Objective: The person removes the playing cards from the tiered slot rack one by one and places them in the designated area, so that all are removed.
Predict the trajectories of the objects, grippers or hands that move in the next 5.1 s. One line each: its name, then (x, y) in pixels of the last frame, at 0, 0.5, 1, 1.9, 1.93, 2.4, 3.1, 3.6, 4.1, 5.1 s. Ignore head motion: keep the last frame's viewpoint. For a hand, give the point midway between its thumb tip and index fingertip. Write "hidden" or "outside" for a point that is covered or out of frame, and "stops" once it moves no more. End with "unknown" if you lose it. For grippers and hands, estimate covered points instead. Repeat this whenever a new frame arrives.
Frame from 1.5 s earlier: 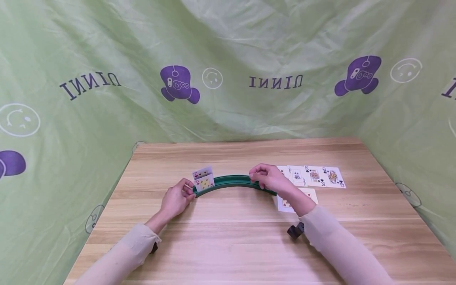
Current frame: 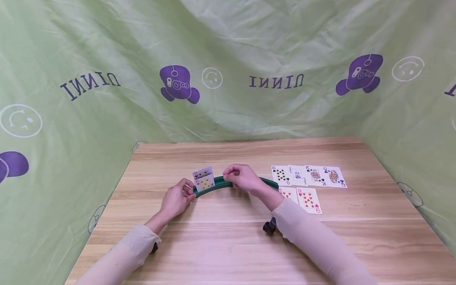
five of diamonds playing card: (205, 183) (205, 183) (205, 183) (206, 183) (206, 183) (212, 182) (228, 184) (242, 181) (253, 180) (278, 180)
right hand: (223, 177) (217, 177) (214, 178) (214, 177) (214, 177) (221, 176) (235, 175) (249, 172) (260, 170) (287, 170)

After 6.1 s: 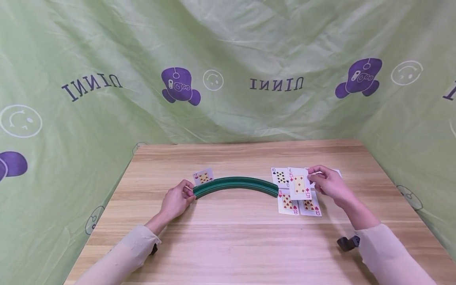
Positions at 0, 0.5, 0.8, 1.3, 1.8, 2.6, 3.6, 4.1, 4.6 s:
five of diamonds playing card: (299, 184) (312, 189) (318, 192) (327, 196) (329, 201) (326, 204) stops
right hand: (310, 175) (321, 179) (328, 183) (336, 187) (337, 191) (337, 191) (311, 179) (294, 175) (279, 173)

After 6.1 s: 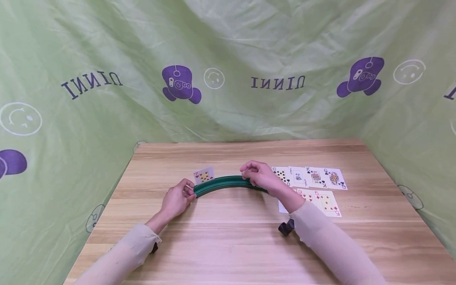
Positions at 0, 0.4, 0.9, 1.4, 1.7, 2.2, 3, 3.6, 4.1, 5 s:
seven of hearts playing card: (204, 177) (204, 177) (204, 177) (204, 177) (204, 177) (205, 176) (214, 172) (225, 175) (237, 175) (257, 175)
right hand: (242, 173) (233, 172) (224, 171) (217, 170) (214, 170) (212, 170) (219, 164) (230, 165) (242, 164) (262, 163)

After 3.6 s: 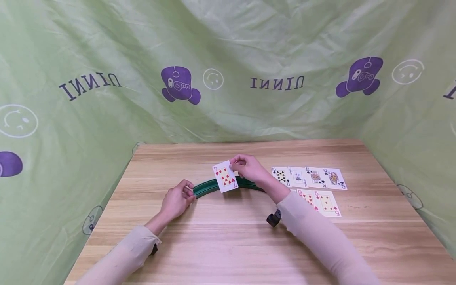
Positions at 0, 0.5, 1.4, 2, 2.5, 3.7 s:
seven of hearts playing card: (225, 177) (237, 176) (257, 176) (271, 175) (283, 176) (316, 178)
right hand: (230, 166) (243, 166) (262, 165) (277, 165) (291, 165) (325, 168)

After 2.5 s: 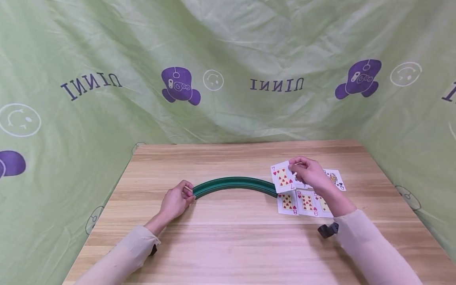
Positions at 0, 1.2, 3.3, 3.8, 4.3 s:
seven of hearts playing card: (283, 177) (315, 179) (347, 203) stops
right hand: (291, 166) (325, 169) (356, 194) (357, 198) (358, 198)

